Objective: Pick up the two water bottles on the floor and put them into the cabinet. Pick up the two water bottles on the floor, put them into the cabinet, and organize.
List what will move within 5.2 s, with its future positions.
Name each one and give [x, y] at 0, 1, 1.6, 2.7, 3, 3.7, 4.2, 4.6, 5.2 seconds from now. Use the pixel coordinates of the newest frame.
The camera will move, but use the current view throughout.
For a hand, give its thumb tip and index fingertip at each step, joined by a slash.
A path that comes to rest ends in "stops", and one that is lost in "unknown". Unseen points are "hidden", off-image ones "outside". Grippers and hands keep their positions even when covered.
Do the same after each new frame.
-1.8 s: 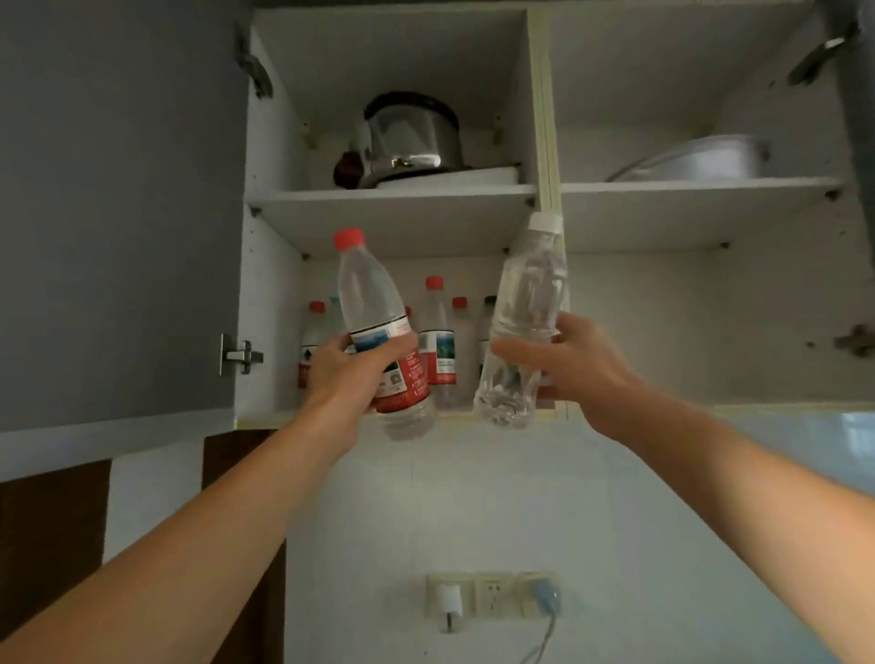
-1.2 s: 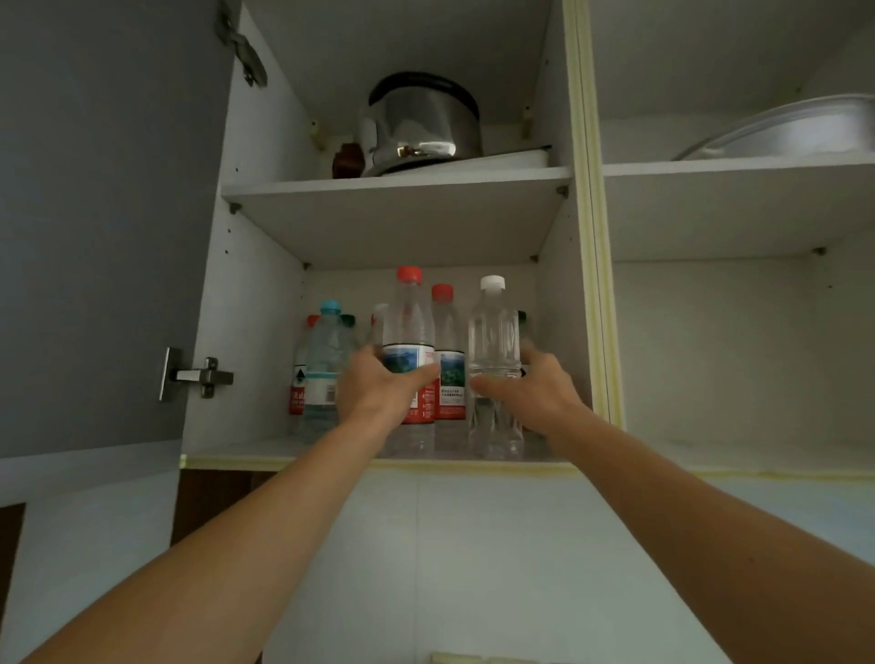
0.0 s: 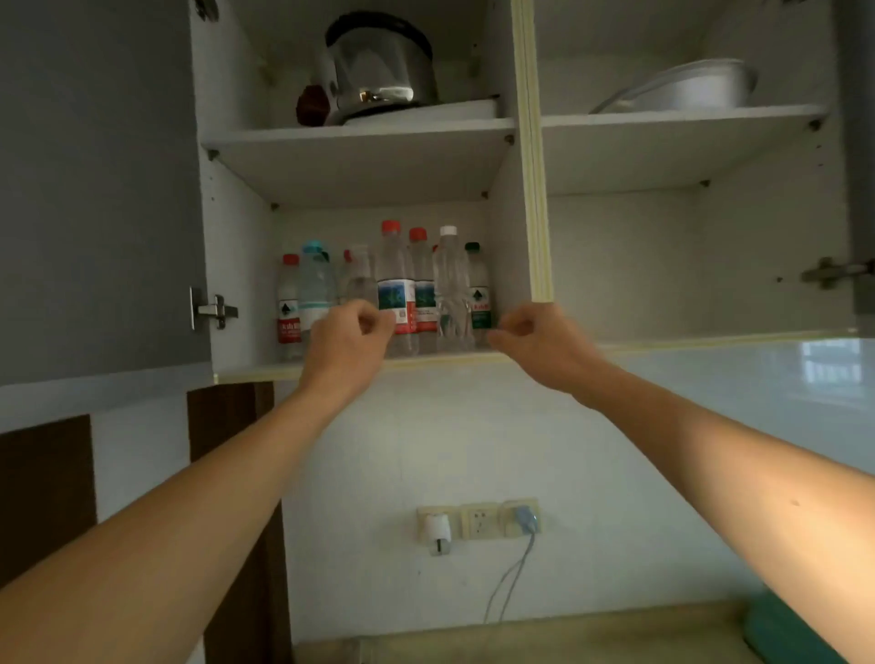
left hand: [392, 309]/[390, 325] outside outside unknown
right hand: [488, 332]/[499, 347] outside outside unknown

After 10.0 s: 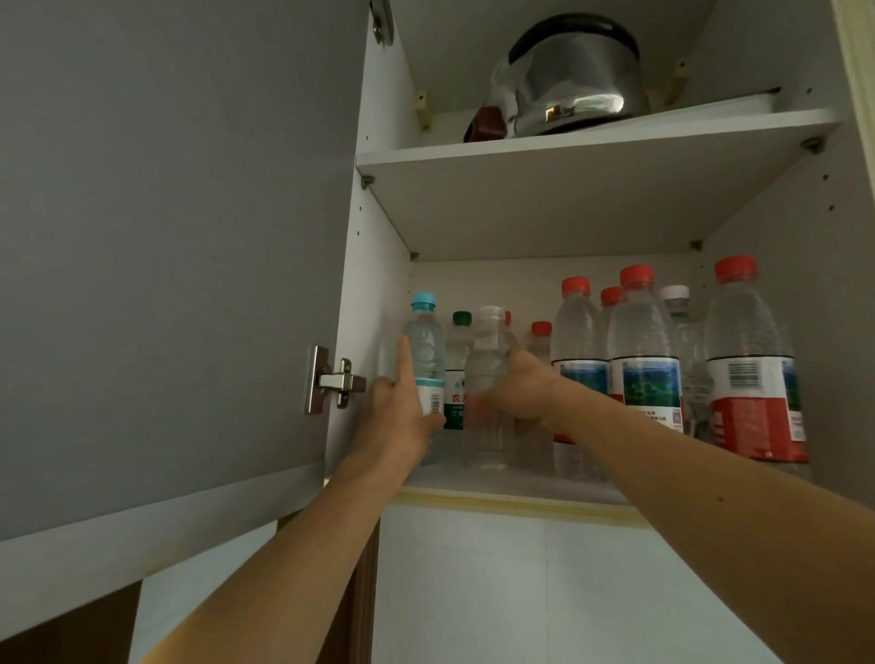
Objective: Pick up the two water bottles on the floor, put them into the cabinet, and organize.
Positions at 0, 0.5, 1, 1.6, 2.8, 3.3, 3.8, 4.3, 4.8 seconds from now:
red-capped water bottle with red label: [580, 376] [580, 376] [580, 376] [580, 376] [504, 376] [493, 380] [495, 379] [491, 372] [491, 372]
red-capped water bottle with red label: [645, 374] [645, 374] [645, 374] [645, 374] [559, 379] [544, 382] stops
blue-capped bottle with light blue label: [424, 378] [407, 380] stops
frosted clear bottle with translucent cap: [489, 387] [459, 388] [450, 386] stops
left hand: [442, 416]/[402, 329] [414, 419]/[397, 360] [404, 417]/[393, 344] [515, 375]/[483, 349] [538, 416]/[494, 322] [512, 418]/[490, 355] [508, 414]/[487, 365] [504, 385]/[471, 356] [638, 390]/[607, 296]
right hand: [469, 397]/[480, 376] [436, 398]/[453, 378] [432, 397]/[446, 378] [593, 349]/[593, 322] [550, 416]/[575, 362] [544, 419]/[573, 360] [539, 414]/[561, 371] [580, 397]/[575, 382] [704, 431]/[790, 342]

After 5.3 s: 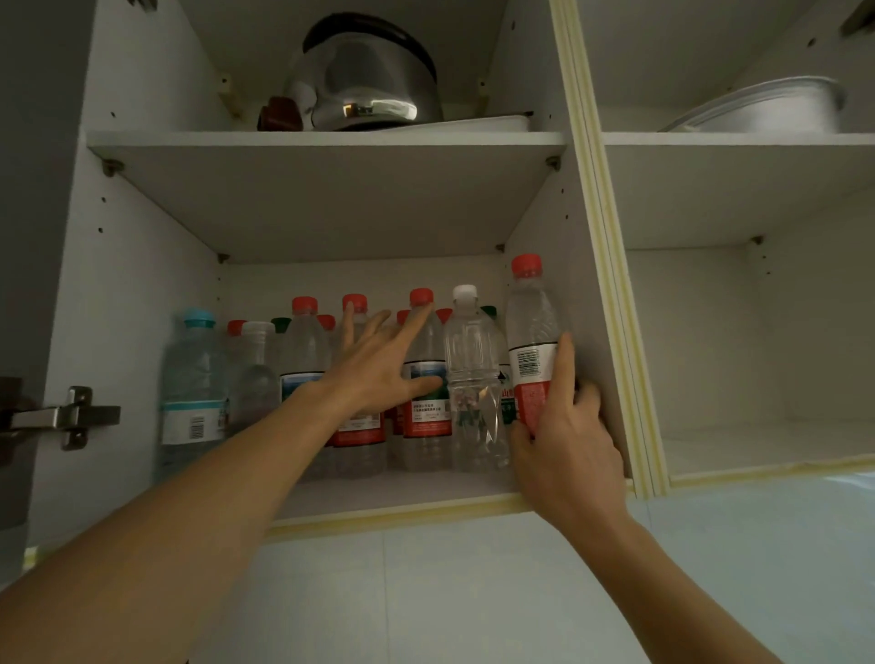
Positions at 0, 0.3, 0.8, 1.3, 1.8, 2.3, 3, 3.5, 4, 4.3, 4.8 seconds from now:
clear unlabeled bottle with white cap: [473, 379] [473, 379] [473, 379] [473, 379] [473, 379] [473, 379] [464, 380] [455, 384] stops
red-capped water bottle with red label: [536, 364] [538, 364] [538, 365] [537, 365] [536, 364] [536, 364] [536, 364] [521, 369] [506, 375] stops
red-capped water bottle with red label: [425, 381] [422, 379] [421, 382] [411, 381] stops
left hand: [445, 375]/[425, 294] [443, 358]/[428, 292] [449, 384]/[439, 311] [437, 376]/[429, 310] [443, 379]/[427, 313] [440, 373]/[419, 315] [496, 382]/[473, 297] [489, 389]/[467, 306] [472, 435]/[457, 316] [478, 429]/[460, 316] [484, 428]/[465, 324]
right hand: [512, 415]/[574, 332] [514, 415]/[575, 333] [506, 416]/[573, 333] [507, 422]/[572, 332] [505, 421]/[573, 333] [504, 421]/[570, 333] [509, 418]/[570, 333] [496, 420]/[537, 349] [486, 437]/[507, 396] [500, 429]/[519, 389] [498, 425]/[517, 386]

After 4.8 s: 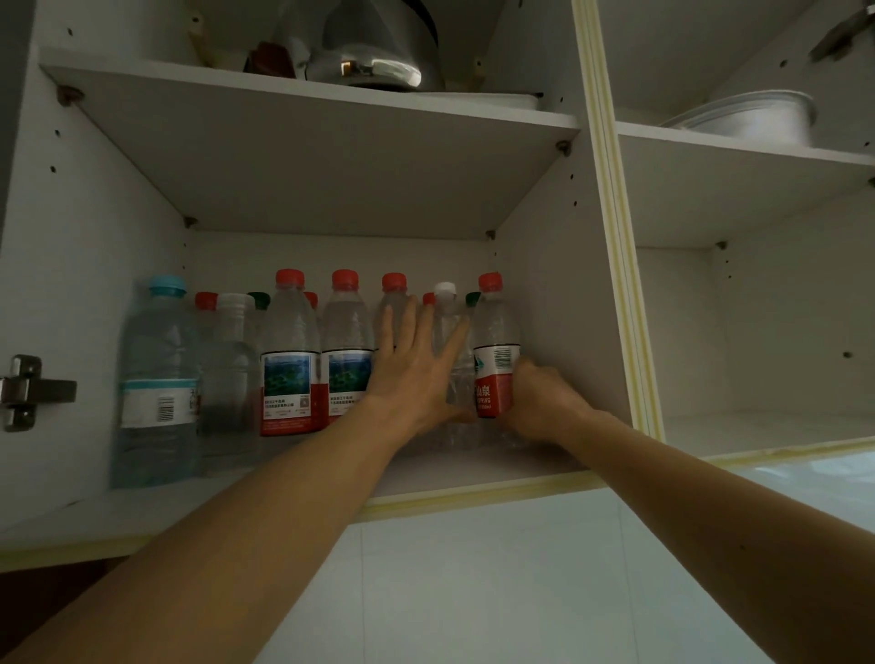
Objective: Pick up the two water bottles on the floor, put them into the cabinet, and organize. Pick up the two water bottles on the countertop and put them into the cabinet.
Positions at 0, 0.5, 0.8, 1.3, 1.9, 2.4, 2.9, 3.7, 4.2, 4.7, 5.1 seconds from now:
blue-capped bottle with light blue label: [160, 385] [160, 385] [160, 385] [160, 385] [170, 374] [188, 384] [184, 382] [182, 374] stops
left hand: [478, 413]/[463, 306] [435, 424]/[447, 306] [435, 418]/[445, 309] [446, 410]/[459, 320] [265, 467]/[263, 325] [266, 465]/[266, 338] [158, 469]/[247, 348] [256, 433]/[258, 318] [298, 426]/[309, 363] [700, 634]/[660, 586] outside
right hand: [493, 411]/[510, 372] [514, 425]/[483, 324] [509, 423]/[484, 327] [501, 411]/[481, 325] [346, 455]/[295, 367] [329, 451]/[286, 371] [360, 442]/[313, 357] [384, 431]/[357, 326] [434, 433]/[423, 344] outside/[798, 662] outside

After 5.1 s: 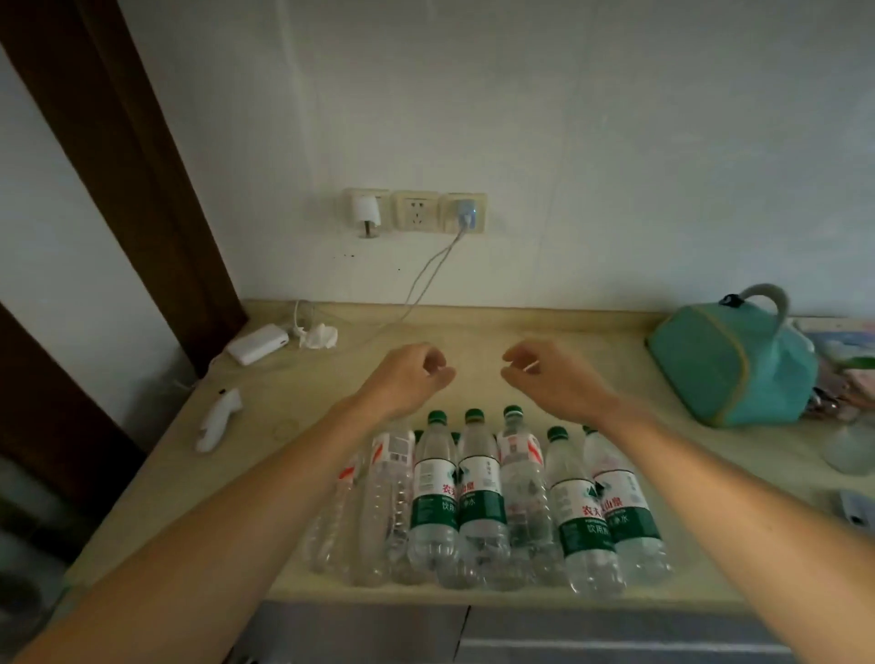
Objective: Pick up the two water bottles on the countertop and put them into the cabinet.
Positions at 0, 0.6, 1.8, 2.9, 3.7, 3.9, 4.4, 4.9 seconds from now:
white-capped bottle with red and white label: [388, 493] [393, 491] [395, 350] [418, 318] hidden hidden outside outside
green-capped bottle with green label: [435, 493] [442, 499] [435, 350] [490, 324] hidden hidden outside outside
left hand: [455, 368]/[445, 364] [410, 412]/[405, 413] [405, 334]/[402, 314] [439, 342]/[414, 315] outside outside outside outside
right hand: [503, 366]/[502, 354] [427, 419]/[431, 413] [434, 334]/[440, 314] [472, 349]/[495, 320] outside outside outside outside

